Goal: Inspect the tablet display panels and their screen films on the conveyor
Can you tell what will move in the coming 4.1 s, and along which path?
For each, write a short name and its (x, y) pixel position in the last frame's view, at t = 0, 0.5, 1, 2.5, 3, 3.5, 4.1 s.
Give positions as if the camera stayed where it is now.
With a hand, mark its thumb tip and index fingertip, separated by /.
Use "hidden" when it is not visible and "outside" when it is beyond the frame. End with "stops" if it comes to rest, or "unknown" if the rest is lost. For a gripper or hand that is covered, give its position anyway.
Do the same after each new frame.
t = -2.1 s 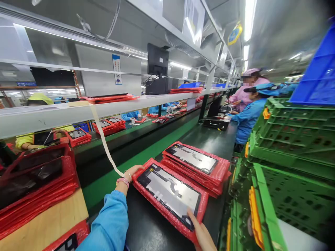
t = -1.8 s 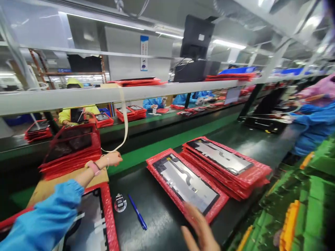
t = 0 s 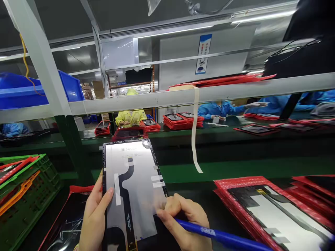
blue pen: (220, 236) (215, 238) (219, 213) (201, 192) (202, 209) (194, 212) (184, 215)
tablet display panel with film: (134, 195) (135, 195) (135, 191) (155, 184) (151, 192) (161, 193) (124, 173)
left hand: (115, 184)/(109, 169) (115, 184)/(107, 170) (112, 183)/(103, 168) (133, 197)/(140, 188) (144, 218)/(152, 222) (114, 179)/(112, 181) (84, 183)/(86, 181)
right hand: (157, 207)/(173, 227) (169, 205)/(189, 232) (174, 183)/(162, 188) (194, 179)/(166, 172) (177, 199)/(163, 188) unknown

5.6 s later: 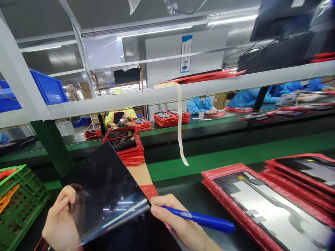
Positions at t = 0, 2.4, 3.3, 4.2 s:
blue pen: (196, 218) (185, 200) (200, 198) (207, 192)
tablet display panel with film: (113, 209) (129, 220) (137, 220) (141, 221)
right hand: (151, 207)/(149, 213) (158, 186)/(164, 176) (166, 175)/(172, 170) (170, 174)/(175, 169)

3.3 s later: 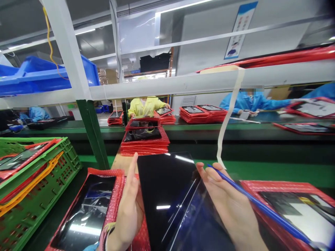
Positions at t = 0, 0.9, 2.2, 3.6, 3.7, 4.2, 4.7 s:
blue pen: (259, 206) (268, 202) (209, 228) (248, 234) (239, 243) outside (208, 244)
tablet display panel with film: (181, 206) (186, 207) outside (87, 227) (87, 227) (101, 210) (101, 210)
red bubble wrap sleeve: (141, 237) (141, 237) (159, 247) (87, 227) (87, 227) (101, 210) (101, 210)
left hand: (136, 176)/(134, 155) (151, 194)/(138, 154) (137, 219)/(126, 213) (83, 204)/(85, 195) (85, 205)/(84, 196) (116, 205)/(114, 199) (139, 208)/(133, 202)
right hand: (210, 171)/(215, 167) (212, 171)/(217, 167) (192, 204)/(190, 191) (215, 206)/(199, 212) (205, 214)/(191, 221) (169, 244)/outside (172, 236)/outside

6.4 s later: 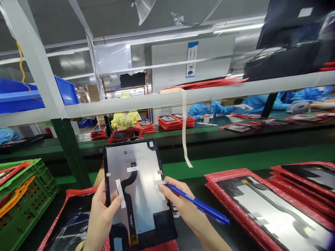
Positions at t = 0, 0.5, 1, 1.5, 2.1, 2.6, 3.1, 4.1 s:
blue pen: (198, 203) (204, 194) (200, 214) (221, 215) (190, 225) (195, 231) (219, 238) (187, 235)
tablet display panel with film: (137, 193) (150, 193) (148, 194) (157, 195) (121, 177) (125, 182) (120, 199) (132, 206)
left hand: (126, 190)/(118, 173) (128, 207)/(143, 200) (141, 222)/(144, 227) (117, 184)/(115, 190) (84, 195)/(88, 195) (84, 183)/(88, 185) (78, 183)/(78, 188) (83, 194)/(96, 200)
right hand: (157, 184)/(161, 196) (190, 182)/(165, 182) (175, 210)/(160, 179) (197, 203)/(169, 197) (158, 214)/(163, 173) (160, 236)/(150, 187) (163, 220)/(155, 217) (152, 242)/(144, 209)

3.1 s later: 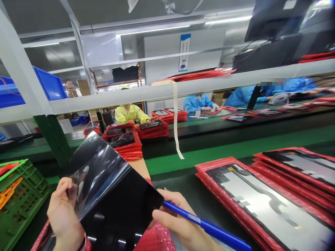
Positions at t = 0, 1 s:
blue pen: (204, 224) (175, 225)
tablet display panel with film: (110, 195) (121, 201)
left hand: (67, 183)/(67, 188) (70, 194)/(86, 198)
right hand: (152, 213)/(145, 210) (142, 235)/(134, 203)

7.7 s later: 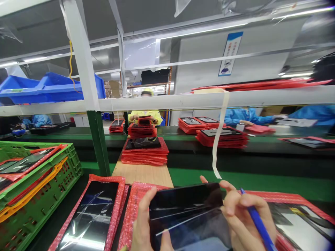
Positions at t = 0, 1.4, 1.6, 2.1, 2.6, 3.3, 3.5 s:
blue pen: (258, 222) (246, 213) (238, 214) (203, 217) (204, 235) (220, 245) outside
tablet display panel with film: (188, 220) (190, 234) (188, 237) (168, 247) outside (152, 244) (110, 234)
red bubble wrap sleeve: (137, 213) (137, 213) (137, 213) (137, 213) outside outside (114, 238)
left hand: (167, 234)/(150, 188) (146, 184)/(149, 169) (146, 184)/(148, 169) (134, 209)/(129, 197) (142, 235)/(129, 229) (135, 217)/(135, 206) (105, 205)/(106, 192)
right hand: (223, 207)/(241, 206) (202, 188)/(208, 182) (196, 190)/(206, 181) (182, 197)/(183, 195) (187, 207)/(184, 201) (200, 219)/(198, 214) (212, 214)/(202, 222)

